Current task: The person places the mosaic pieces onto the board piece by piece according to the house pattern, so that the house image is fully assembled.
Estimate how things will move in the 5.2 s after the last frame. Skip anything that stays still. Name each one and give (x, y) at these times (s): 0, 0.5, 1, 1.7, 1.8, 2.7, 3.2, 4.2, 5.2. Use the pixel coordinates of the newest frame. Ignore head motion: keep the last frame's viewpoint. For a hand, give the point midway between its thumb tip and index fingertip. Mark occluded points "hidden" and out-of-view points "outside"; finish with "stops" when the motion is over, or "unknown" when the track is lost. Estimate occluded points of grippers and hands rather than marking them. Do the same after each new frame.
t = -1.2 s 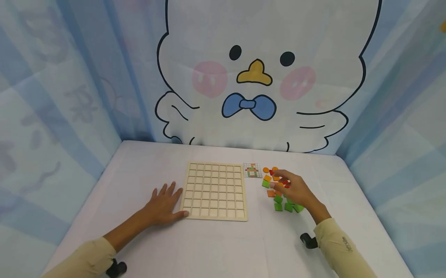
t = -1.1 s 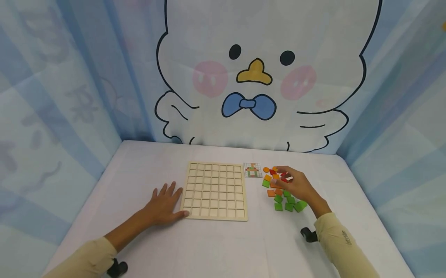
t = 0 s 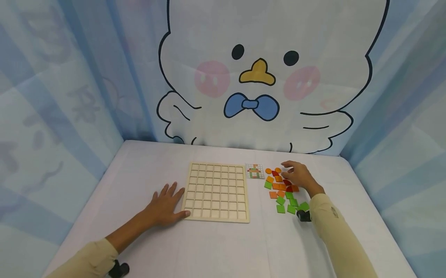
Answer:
orange round mosaic piece: (278, 170) (278, 170) (278, 170) (278, 170) (278, 170) (277, 167) (268, 168) (248, 169) (230, 167)
right hand: (282, 169) (280, 169) (278, 170) (277, 170) (277, 170) (275, 167) (266, 168) (247, 170) (229, 167)

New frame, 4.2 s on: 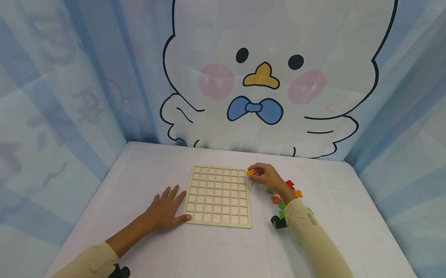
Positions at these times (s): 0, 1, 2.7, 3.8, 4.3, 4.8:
orange round mosaic piece: (251, 173) (232, 170) (226, 172) stops
right hand: (249, 173) (231, 171) (228, 172) (250, 170) (267, 171) (273, 173)

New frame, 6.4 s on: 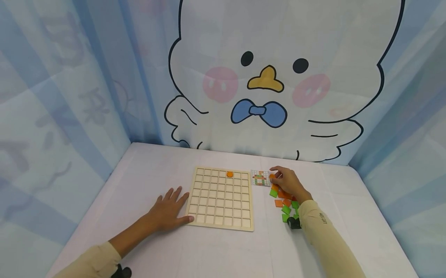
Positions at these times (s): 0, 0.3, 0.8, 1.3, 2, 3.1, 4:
orange round mosaic piece: (272, 177) (271, 175) (267, 175) (259, 176) (244, 174) (225, 172) (224, 173)
right hand: (271, 174) (269, 175) (265, 175) (257, 177) (243, 175) (225, 172) (226, 173)

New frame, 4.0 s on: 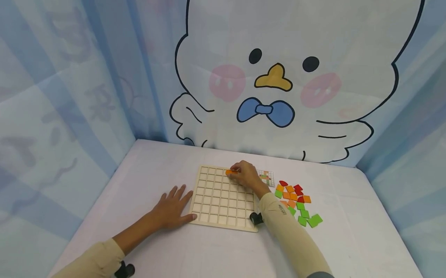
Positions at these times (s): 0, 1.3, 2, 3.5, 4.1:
right hand: (231, 172) (228, 172) (235, 170) (300, 181) (309, 186)

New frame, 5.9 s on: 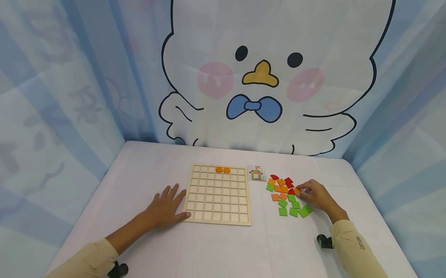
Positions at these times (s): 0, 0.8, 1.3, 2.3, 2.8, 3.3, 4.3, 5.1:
orange square mosaic piece: (298, 191) (302, 193) (297, 188) (269, 181) (250, 177) (236, 175) (220, 175) (219, 176)
right hand: (297, 192) (297, 193) (292, 187) (268, 181) (250, 177) (237, 175) (221, 176) (221, 176)

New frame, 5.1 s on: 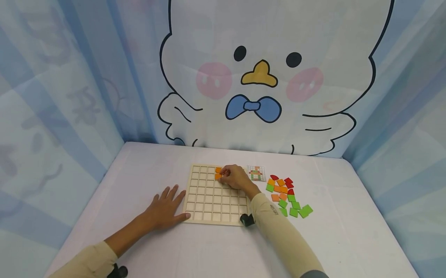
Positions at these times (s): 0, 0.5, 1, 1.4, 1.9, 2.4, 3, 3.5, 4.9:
right hand: (221, 177) (221, 176) (221, 176) (234, 171) (265, 173) (276, 177) stops

